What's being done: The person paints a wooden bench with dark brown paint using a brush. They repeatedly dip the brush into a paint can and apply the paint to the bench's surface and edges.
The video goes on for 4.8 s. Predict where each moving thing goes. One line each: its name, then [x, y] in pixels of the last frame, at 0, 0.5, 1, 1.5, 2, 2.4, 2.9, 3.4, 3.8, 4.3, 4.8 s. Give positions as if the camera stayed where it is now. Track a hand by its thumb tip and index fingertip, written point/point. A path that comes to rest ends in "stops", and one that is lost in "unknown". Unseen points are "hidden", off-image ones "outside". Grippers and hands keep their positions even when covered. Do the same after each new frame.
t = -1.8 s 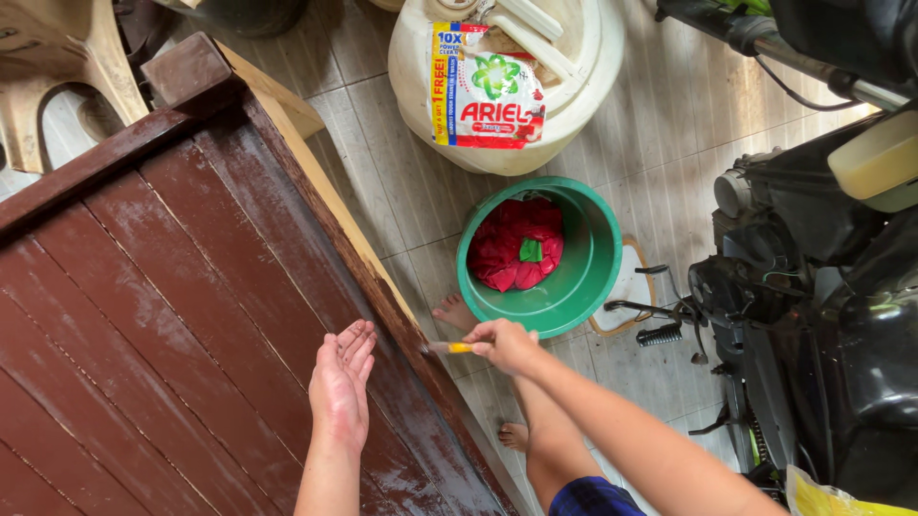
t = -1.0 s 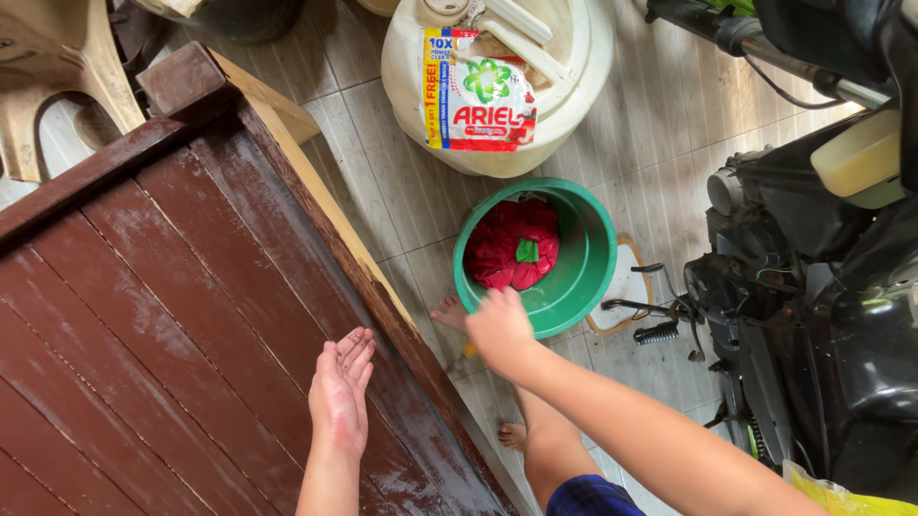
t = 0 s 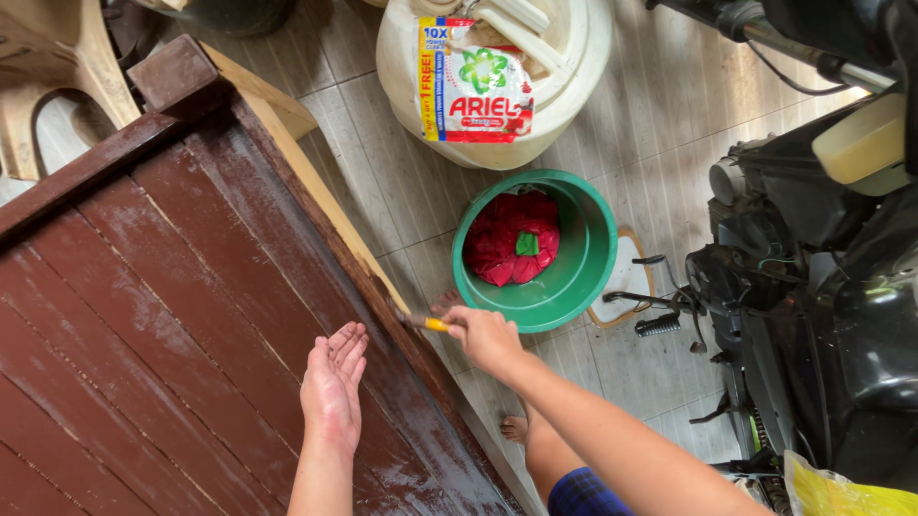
paintbrush with yellow handle: [435, 325] [416, 320] [420, 288] [451, 321] [451, 336] [396, 274] [438, 325] [468, 333] [415, 254] [454, 328] [429, 295]
left hand: [317, 341]/[353, 324] [316, 344]/[352, 329] [311, 341]/[346, 325] [313, 334]/[349, 320] [316, 334]/[351, 321] [316, 330]/[352, 319] [317, 326]/[352, 313] [317, 321]/[353, 309] [320, 327]/[356, 315] stops
right hand: [449, 332]/[446, 323] [425, 304]/[426, 296] [432, 290]/[433, 284] [466, 322]/[465, 317] [456, 327]/[471, 325] [430, 286]/[417, 260] [451, 324]/[450, 320] [480, 327]/[483, 323] [428, 262]/[426, 251] [453, 308]/[430, 297] [439, 300]/[435, 290]

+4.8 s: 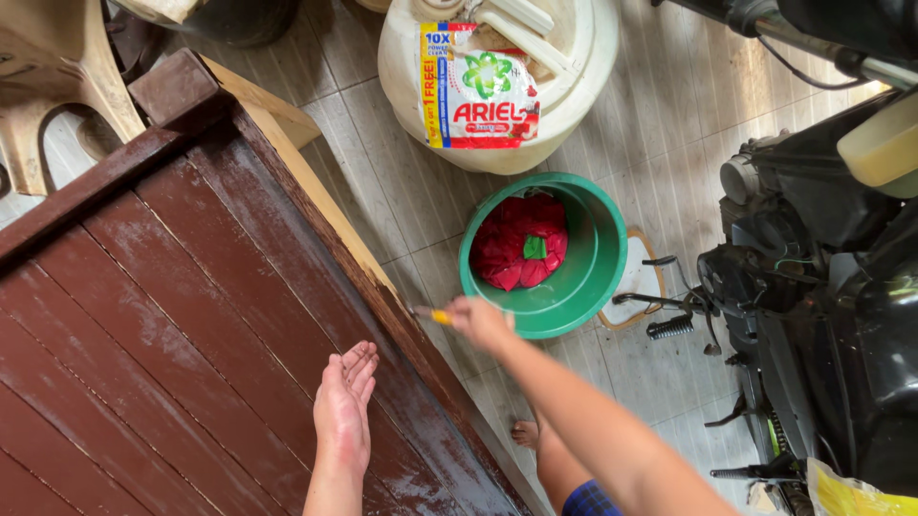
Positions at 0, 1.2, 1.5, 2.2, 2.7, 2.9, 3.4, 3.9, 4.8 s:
paintbrush with yellow handle: [440, 317] [406, 304] outside outside outside outside outside outside outside
left hand: [331, 357]/[367, 344] outside/[340, 468] outside outside outside outside outside outside outside
right hand: [450, 322]/[446, 311] [414, 318]/[409, 316] outside outside outside outside outside outside outside

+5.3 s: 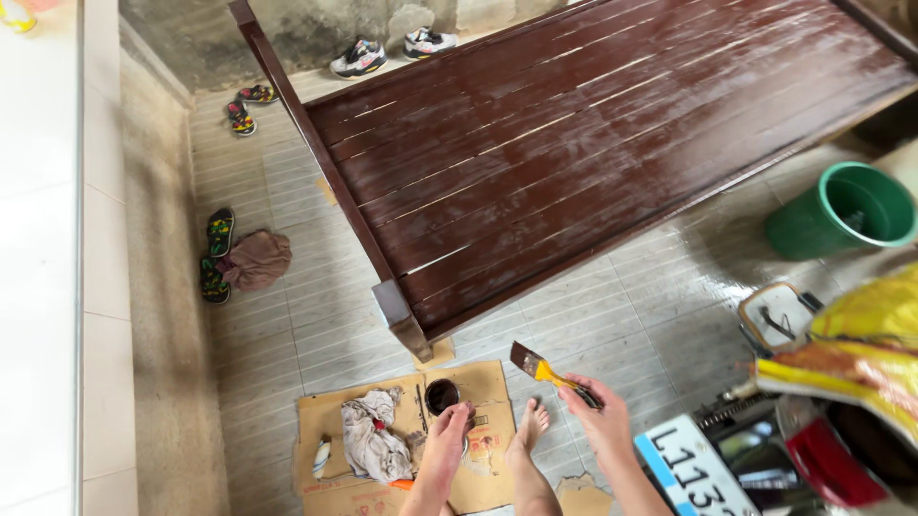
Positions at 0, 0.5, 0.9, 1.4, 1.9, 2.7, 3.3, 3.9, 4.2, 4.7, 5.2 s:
paintbrush with yellow handle: [544, 371] [509, 398] [478, 381] [457, 388] [462, 388] [476, 383] [468, 392] [482, 387] [488, 383] [465, 393] [504, 378]
left hand: [460, 410]/[473, 410] [434, 429]/[441, 423] [443, 431]/[435, 411] [439, 412]/[428, 395] [440, 408]/[434, 385] [439, 411]/[437, 388] [436, 405]/[434, 387] [437, 405]/[436, 386] [437, 403]/[435, 386] [433, 402]/[430, 386] [435, 377]/[458, 367]
right hand: [562, 394]/[565, 379] [522, 412]/[528, 400] [488, 383]/[490, 377] [459, 388]/[463, 381] [463, 384]/[467, 380] [483, 372]/[486, 371] [480, 384]/[479, 383] [495, 376]/[494, 378] [500, 371]/[502, 374] [477, 383]/[475, 384] [538, 372]/[526, 377]

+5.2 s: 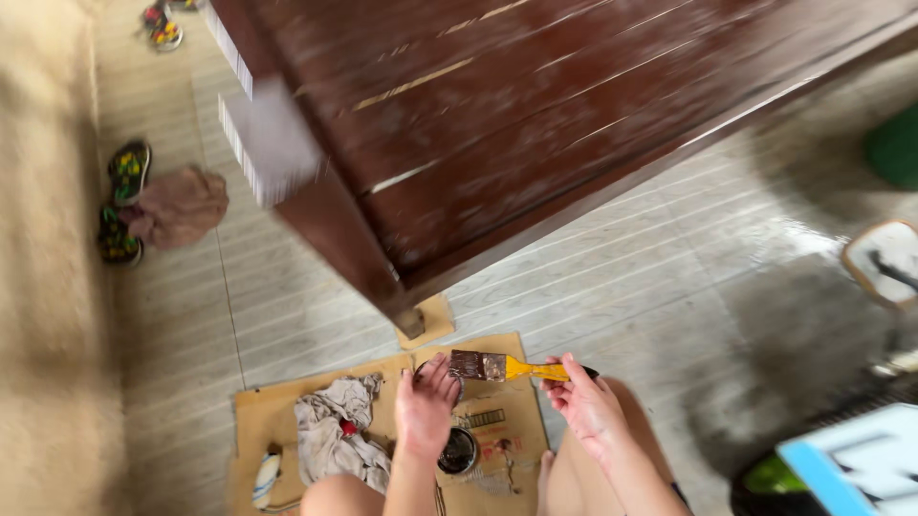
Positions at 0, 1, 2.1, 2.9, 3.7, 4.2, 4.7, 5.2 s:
paintbrush with yellow handle: [515, 368] outside outside outside outside outside outside outside
left hand: [407, 370]/[442, 354] [719, 101]/[780, 92] outside outside outside outside outside outside
right hand: [568, 357]/[548, 365] outside outside outside outside outside outside outside

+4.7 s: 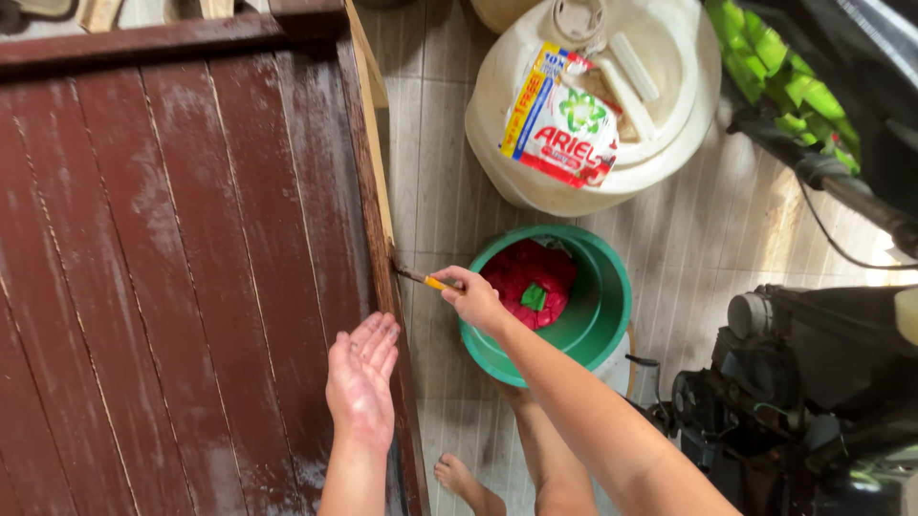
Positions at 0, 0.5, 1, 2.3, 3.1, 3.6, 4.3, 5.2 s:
paintbrush with yellow handle: [433, 282] [436, 290] [456, 337] [415, 245] [433, 260] [426, 268] [417, 257] [398, 250]
left hand: [340, 335]/[377, 315] [371, 315]/[377, 306] [368, 317]/[374, 308] [368, 339]/[374, 328] [361, 336]/[366, 324] [365, 332]/[367, 322] [364, 331]/[366, 319] [357, 325]/[361, 314]
right hand: [444, 295]/[436, 280] [452, 295]/[440, 284] [473, 337]/[461, 333] [433, 236]/[419, 239] [445, 274]/[440, 264] [434, 282]/[431, 269] [438, 267]/[425, 259] [415, 256]/[409, 256]

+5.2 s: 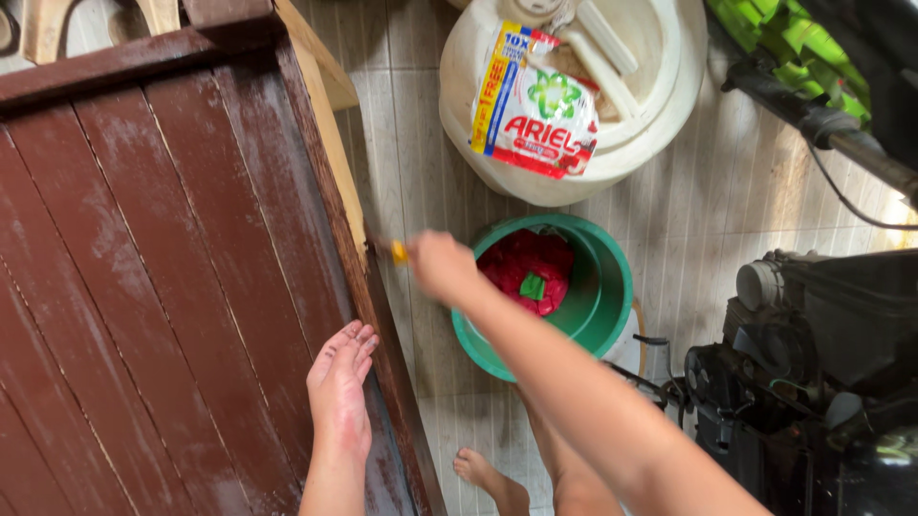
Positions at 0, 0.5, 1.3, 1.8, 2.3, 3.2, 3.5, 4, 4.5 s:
paintbrush with yellow handle: [399, 252] [408, 267] [441, 308] [399, 238] [418, 285] [438, 337] [435, 343] [436, 346] [420, 293]
right hand: [416, 259]/[410, 258] [421, 282]/[414, 259] [461, 307]/[445, 303] [420, 221]/[398, 227] [430, 303]/[421, 281] [453, 350]/[442, 336] [456, 340]/[440, 342] [447, 363]/[439, 343] [442, 284]/[423, 285]

